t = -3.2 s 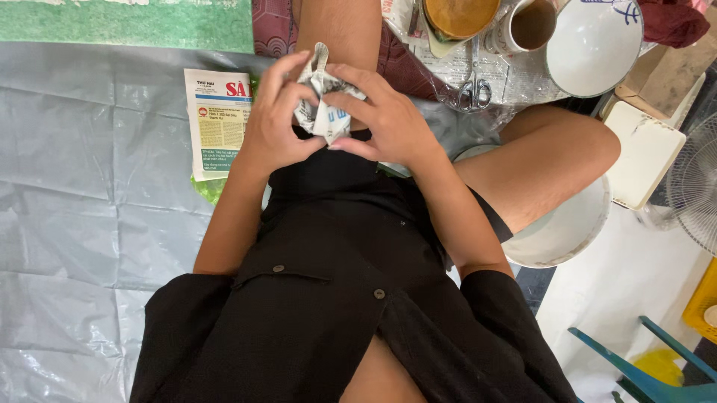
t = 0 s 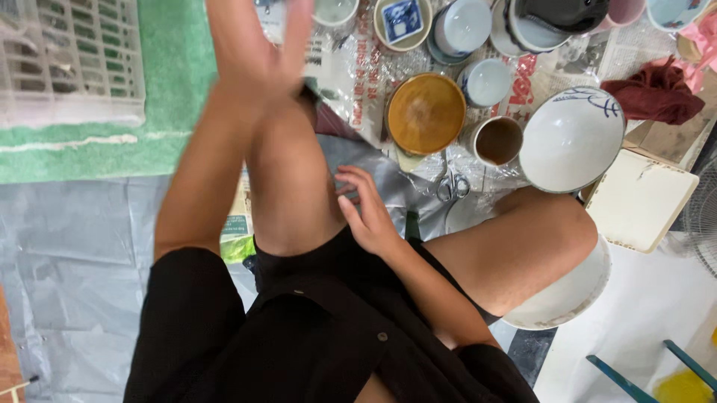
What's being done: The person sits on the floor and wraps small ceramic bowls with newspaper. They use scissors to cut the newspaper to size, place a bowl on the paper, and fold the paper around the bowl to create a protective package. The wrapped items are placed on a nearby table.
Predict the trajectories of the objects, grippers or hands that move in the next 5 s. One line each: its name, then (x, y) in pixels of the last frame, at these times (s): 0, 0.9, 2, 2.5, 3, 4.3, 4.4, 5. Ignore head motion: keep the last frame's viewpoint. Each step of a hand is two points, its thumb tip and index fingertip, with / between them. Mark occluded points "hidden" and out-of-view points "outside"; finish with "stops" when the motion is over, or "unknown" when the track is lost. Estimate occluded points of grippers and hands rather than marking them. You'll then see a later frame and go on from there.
newspaper sheet with blue headline: hidden hidden hidden (375, 239) (404, 187) (408, 249) (408, 230) (280, 193)
right hand: (341, 202)/(338, 177) (303, 138)/(305, 115) (352, 177)/(359, 168) (405, 282)/(413, 274) (458, 221)/(464, 203) (543, 244)/(532, 248) (596, 234)/(581, 232) (426, 191)/(423, 181)

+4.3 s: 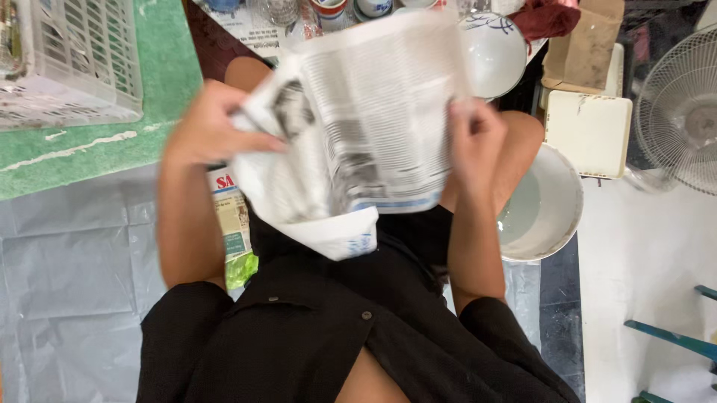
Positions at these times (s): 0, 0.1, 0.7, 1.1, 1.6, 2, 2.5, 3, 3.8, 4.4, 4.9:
newspaper sheet with blue headline: (353, 129) (349, 115) (255, 135) (262, 142) (252, 125) (242, 122) (254, 138) (242, 144) (263, 149) stops
metal scissors: (397, 116) (397, 116) (397, 116) (397, 116) (398, 111) (422, 135) (376, 158) (388, 140) (329, 192) (331, 204) (320, 202)
left hand: (275, 147)/(275, 122) (231, 115)/(226, 99) (138, 108)/(117, 93) (313, 183)/(296, 136) (301, 156)/(284, 114) (289, 138)/(271, 99) (288, 191)/(278, 155) (306, 184)/(275, 133) (297, 194)/(286, 169) (299, 185)/(293, 181) (299, 187)/(292, 185)
right hand: (452, 106)/(450, 118) (480, 81)/(475, 91) (365, 107)/(363, 106) (374, 121)/(376, 118) (400, 127)/(413, 120) (419, 147)/(431, 142) (368, 186)/(364, 183) (352, 160)/(353, 160) (336, 213)/(342, 224) (337, 224)/(347, 240) (323, 219)/(334, 232)

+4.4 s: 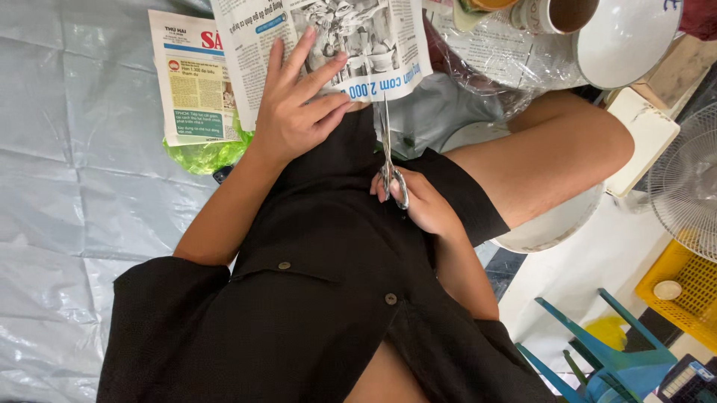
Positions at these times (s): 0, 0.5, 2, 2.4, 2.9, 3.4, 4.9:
newspaper sheet with blue headline: (319, 39) (316, 45) (319, 43) (322, 44) (324, 39) (327, 31) (300, 25)
metal scissors: (388, 154) (374, 145) (376, 127) (373, 109) (367, 106) (374, 94) (371, 71)
left hand: (347, 108)/(343, 101) (347, 112)/(339, 106) (346, 113)/(336, 105) (348, 124)/(340, 114) (346, 121)/(338, 111) (345, 124)/(337, 114) (346, 139)/(340, 129)
right hand: (390, 185)/(385, 199) (371, 169)/(372, 183) (383, 153)/(374, 180) (372, 134)/(364, 157) (363, 136)/(362, 152) (374, 121)/(362, 148) (368, 103)/(362, 127)

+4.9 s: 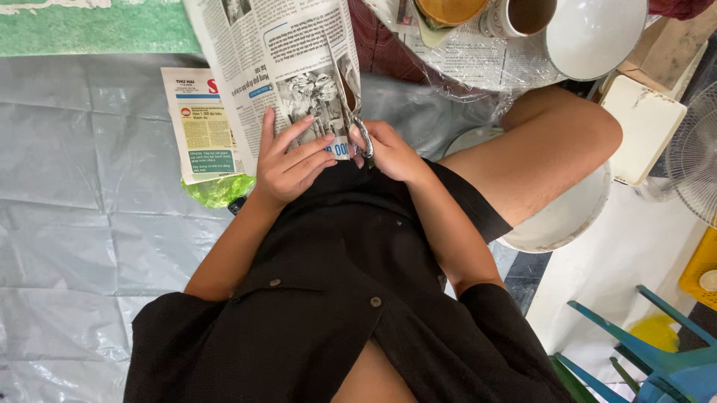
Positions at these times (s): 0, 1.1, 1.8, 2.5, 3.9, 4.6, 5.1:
newspaper sheet with blue headline: (282, 69) (275, 75) (284, 74) (282, 74) (294, 75) (300, 88) (275, 73)
metal scissors: (345, 101) (344, 91) (356, 74) (351, 68) (352, 42) (349, 44) (377, 51)
left hand: (335, 163)/(329, 155) (337, 171)/(332, 162) (343, 175)/(337, 166) (341, 176)/(336, 168) (346, 182)/(342, 176) (349, 190)/(344, 184) (325, 171)/(316, 167)
right hand: (351, 128)/(350, 150) (350, 115)/(357, 145) (358, 96)/(364, 132) (351, 90)/(364, 122) (348, 58)/(343, 79) (346, 61)/(360, 81) (346, 81)/(353, 81)

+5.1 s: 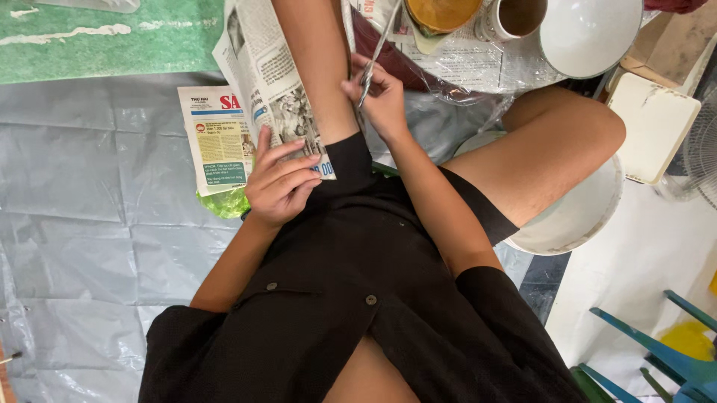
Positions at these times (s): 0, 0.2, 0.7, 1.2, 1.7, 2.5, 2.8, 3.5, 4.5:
newspaper sheet with blue headline: (272, 84) (275, 82) (266, 87) (252, 73) (269, 74) (267, 80) (268, 83) (277, 85) (327, 101)
metal scissors: (374, 58) (363, 82) (372, 131) (382, 140) (378, 133) (372, 121) (374, 127) (377, 123) hidden
newspaper offcut: (348, 34) (343, 54) (377, 146) (368, 123) (336, 86) (339, 92) (339, 92) (339, 92) hidden
left hand: (323, 175)/(315, 172) (323, 175)/(315, 170) (343, 151)/(332, 145) (344, 157)/(336, 149) (346, 157)/(342, 147) (348, 156)/(342, 147) (348, 155)/(342, 146) (352, 159)/(345, 149) (378, 218)/(378, 207)
right hand: (345, 88)/(352, 88) (350, 98)/(355, 95) (382, 141)/(388, 136) (390, 140)/(395, 138) (382, 125)/(386, 123) (372, 122)/(374, 121) (373, 129)/(376, 128) (378, 128)/(380, 127) (381, 101)/(364, 96)

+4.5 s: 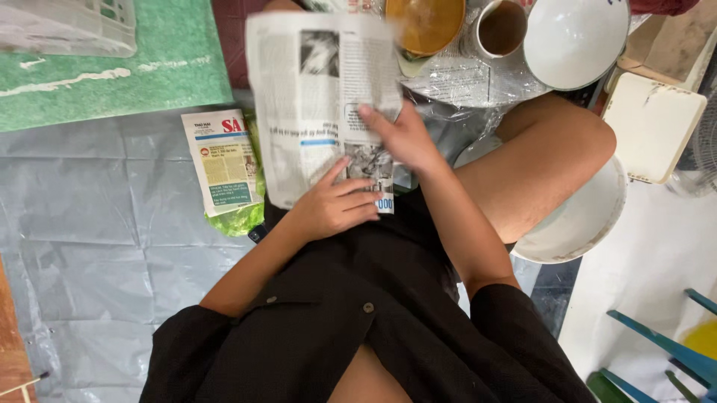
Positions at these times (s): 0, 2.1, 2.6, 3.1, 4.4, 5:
newspaper sheet with blue headline: (325, 110) (342, 128) (337, 118) (341, 128) (300, 134) (296, 133)
small white ceramic bowl: hidden hidden outside hidden (323, 135) (318, 135)
left hand: (377, 217)/(377, 206) (257, 114)/(254, 112) (256, 104)/(253, 104) (258, 109)/(256, 108) (253, 127)/(251, 122) (243, 129)/(237, 121)

